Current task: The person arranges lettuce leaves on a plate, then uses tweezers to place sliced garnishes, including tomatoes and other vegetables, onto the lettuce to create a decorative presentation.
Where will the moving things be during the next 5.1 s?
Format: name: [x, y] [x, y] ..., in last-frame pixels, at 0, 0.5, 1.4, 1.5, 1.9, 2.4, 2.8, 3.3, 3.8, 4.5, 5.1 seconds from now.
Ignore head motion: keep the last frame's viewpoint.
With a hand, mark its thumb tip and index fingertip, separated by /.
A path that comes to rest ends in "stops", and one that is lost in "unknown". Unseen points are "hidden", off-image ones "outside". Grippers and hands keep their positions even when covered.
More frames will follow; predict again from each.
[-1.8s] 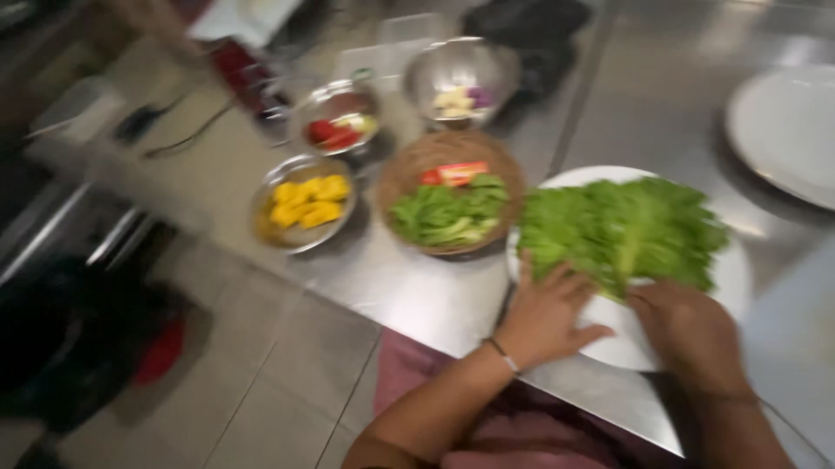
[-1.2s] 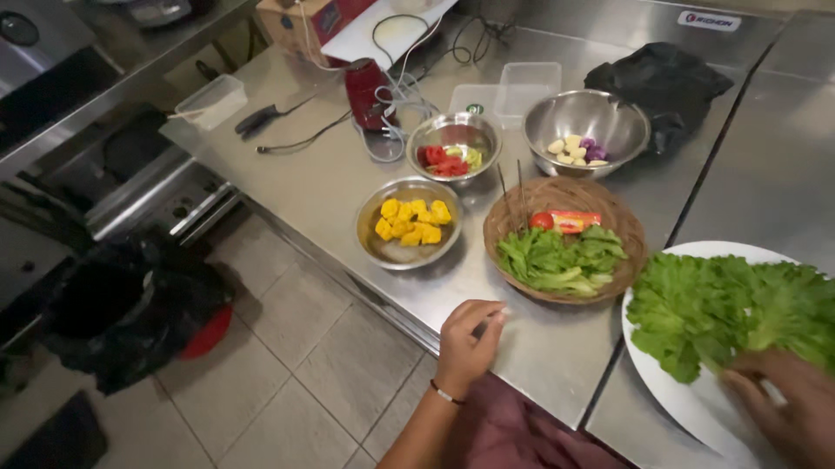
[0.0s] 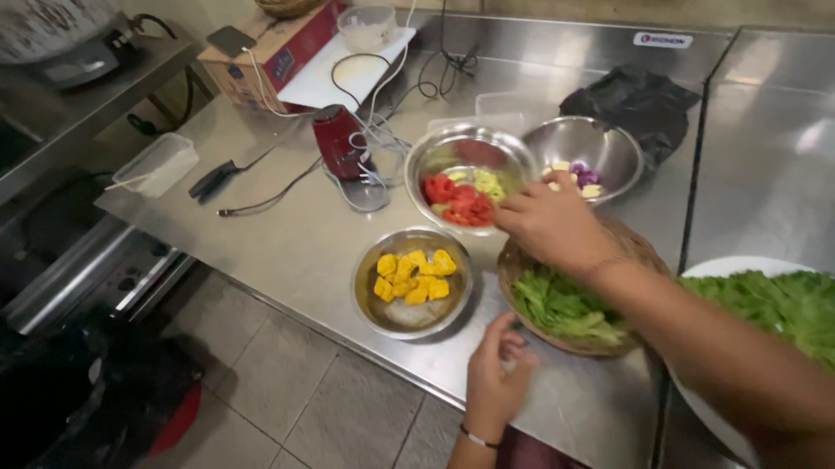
small steel bowl of sliced garnishes: [470, 177] [643, 429] [635, 421] [635, 418] [641, 421] [649, 411] [644, 429] [640, 428] [638, 426] [618, 429] [622, 432]
metal tweezers: [522, 221] [522, 221] [522, 221] [528, 217] [558, 200] outside [775, 437] [672, 424] [715, 411] outside outside
thin tomato slice: hidden hidden hidden hidden hidden hidden hidden [661, 440] [676, 428] outside outside
left hand: [537, 359]/[513, 318] [554, 452]/[534, 379] [561, 425]/[558, 385] [561, 421]/[558, 381] [567, 412]/[565, 379] [572, 388]/[565, 362] [562, 388]/[567, 372] [561, 391]/[565, 375] [558, 388]/[564, 371] [547, 388]/[553, 372] [554, 391]/[556, 371]
right hand: [515, 227]/[504, 221] outside/[698, 468] [546, 242]/[538, 231] [530, 232]/[524, 230] [566, 208]/[551, 200] outside outside/[753, 417] [698, 441]/[713, 432] [746, 430]/[727, 406] outside outside

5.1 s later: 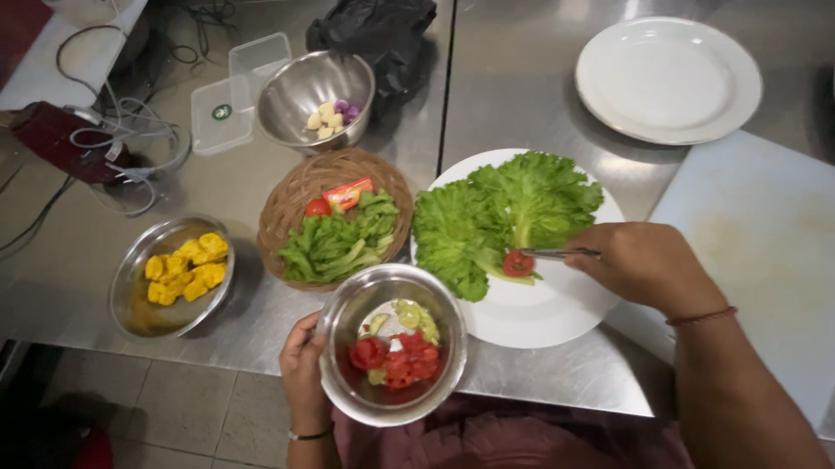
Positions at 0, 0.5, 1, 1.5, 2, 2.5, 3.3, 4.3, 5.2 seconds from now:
small steel bowl of sliced garnishes: [391, 344] [395, 337] [397, 334] [398, 335] [398, 335] [400, 333] [402, 331] [395, 338] [393, 339]
metal tweezers: [558, 253] [453, 303] [400, 336] [376, 347] [375, 350] [424, 315] [389, 340] [559, 249] [571, 256]
thin tomato slice: [518, 263] [422, 317] [388, 318] stops
round tomato slice: [368, 353] [368, 353] [368, 353] [368, 353] [368, 353] [368, 353] [371, 351] [519, 255] [516, 251]
right hand: [570, 262]/[574, 252] [468, 320]/[460, 293] [411, 359]/[402, 328] [397, 359]/[393, 343] [396, 362]/[394, 342] [428, 331]/[424, 305] [406, 351]/[412, 338] [571, 259]/[577, 253] [586, 271]/[585, 249]

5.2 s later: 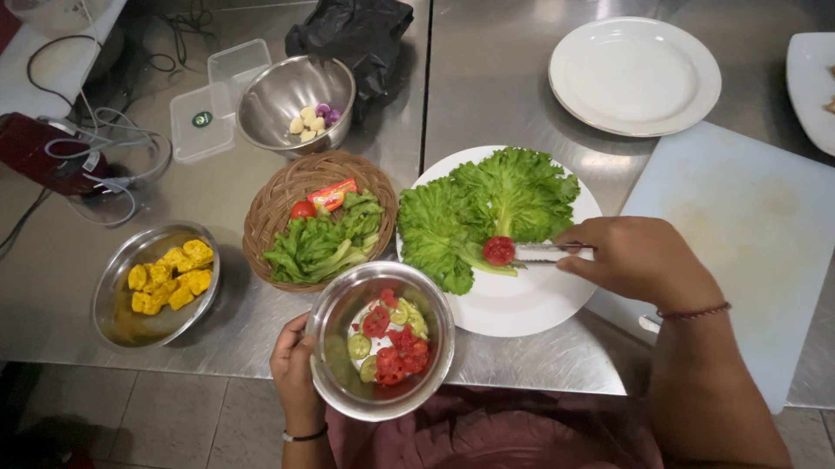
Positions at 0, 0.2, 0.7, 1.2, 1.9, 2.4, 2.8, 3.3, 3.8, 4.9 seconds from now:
metal tweezers: [551, 251] [551, 255] [540, 260] [514, 270] [367, 336] [358, 337] [468, 273] [609, 263] [615, 261] [602, 238]
green cucumber slice: [359, 347] [359, 347] [359, 347] [359, 347] [359, 347] [351, 342] [422, 287] [566, 266] stops
right hand: [564, 265]/[563, 243] [563, 268]/[561, 245] [551, 270]/[547, 248] [525, 290]/[510, 258] [387, 345]/[402, 329] [379, 336]/[381, 324] [480, 284]/[480, 271] [630, 269]/[631, 258] [638, 264]/[642, 265] [605, 256]/[603, 232]

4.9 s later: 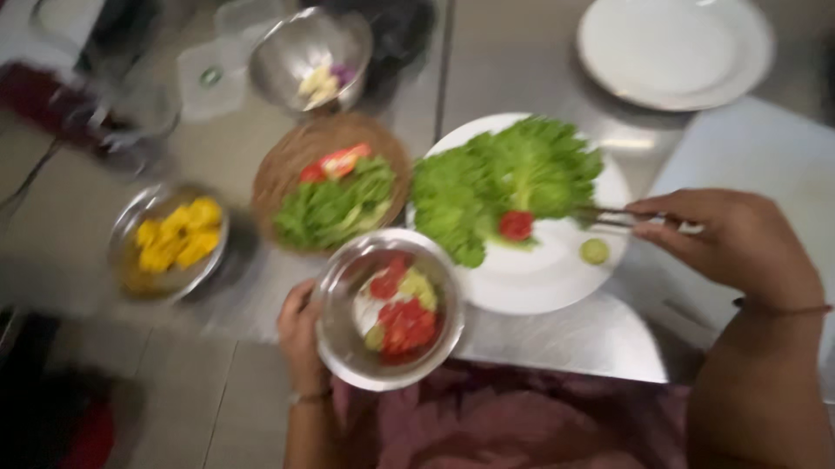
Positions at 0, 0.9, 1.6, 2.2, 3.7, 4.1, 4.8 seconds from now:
metal tweezers: [633, 220] [399, 293] [401, 295] [418, 301] [411, 286] [420, 277] [421, 269]
left hand: [314, 305]/[321, 285] [329, 289]/[333, 275] stops
right hand: [635, 239]/[635, 213] [421, 299]/[426, 282] [412, 309]/[414, 301] [428, 312]/[426, 299] [430, 286]/[438, 276] [434, 293]/[449, 281] [444, 273]/[456, 258]

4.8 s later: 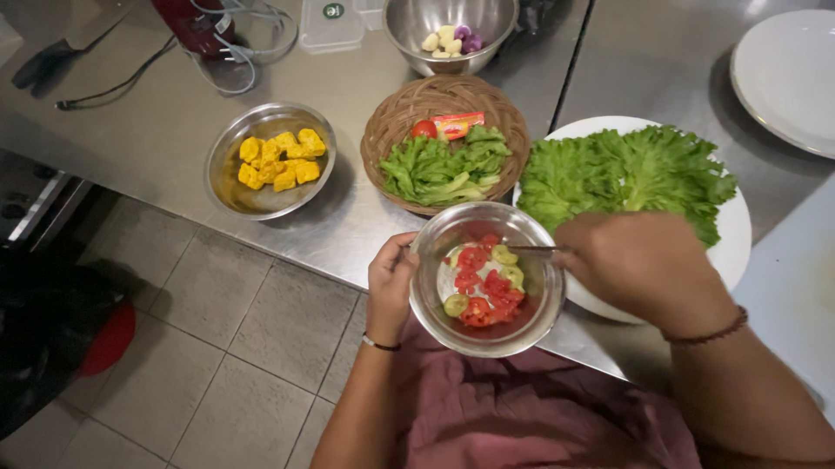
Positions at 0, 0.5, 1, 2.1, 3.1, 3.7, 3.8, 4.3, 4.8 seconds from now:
metal tweezers: [532, 250] [762, 297] [735, 308] [739, 314] [497, 302] [484, 292] [501, 287] [694, 287] [674, 297]
green cucumber slice: [504, 254] [678, 281] [669, 295] stops
green cucumber slice: [455, 305] [455, 305] [455, 305] [455, 305] [455, 305] [462, 302] [475, 294] [629, 276] [619, 280]
right hand: [559, 260]/[572, 248] [770, 308]/[787, 299] [750, 320]/[763, 322] [750, 331]/[757, 321] [528, 313]/[518, 288] [516, 305]/[508, 282] [538, 300]/[540, 282] [715, 299]/[722, 286] [698, 309]/[703, 301]

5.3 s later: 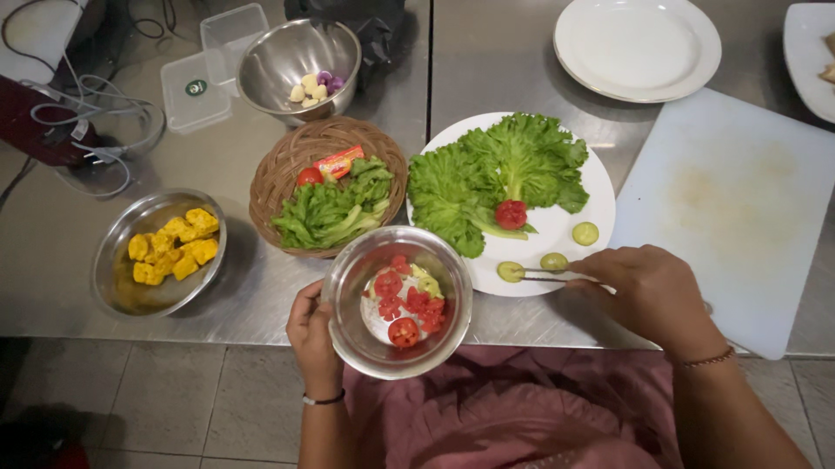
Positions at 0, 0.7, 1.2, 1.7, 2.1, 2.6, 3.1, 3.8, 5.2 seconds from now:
metal tweezers: [558, 275] [542, 256] [394, 264] [392, 265] [392, 263] [387, 269] [402, 251] [395, 265] [594, 143]
thin tomato slice: [388, 283] [388, 283] [388, 283] [388, 283] [388, 283] [388, 283] [388, 283] [388, 283] [552, 158]
right hand: [576, 288]/[575, 269] [562, 263]/[564, 249] [409, 274]/[409, 254] [413, 266]/[413, 249] [414, 274]/[410, 254] [397, 282]/[404, 267] [414, 271]/[418, 257] [412, 269]/[423, 262] [608, 150]/[612, 150]

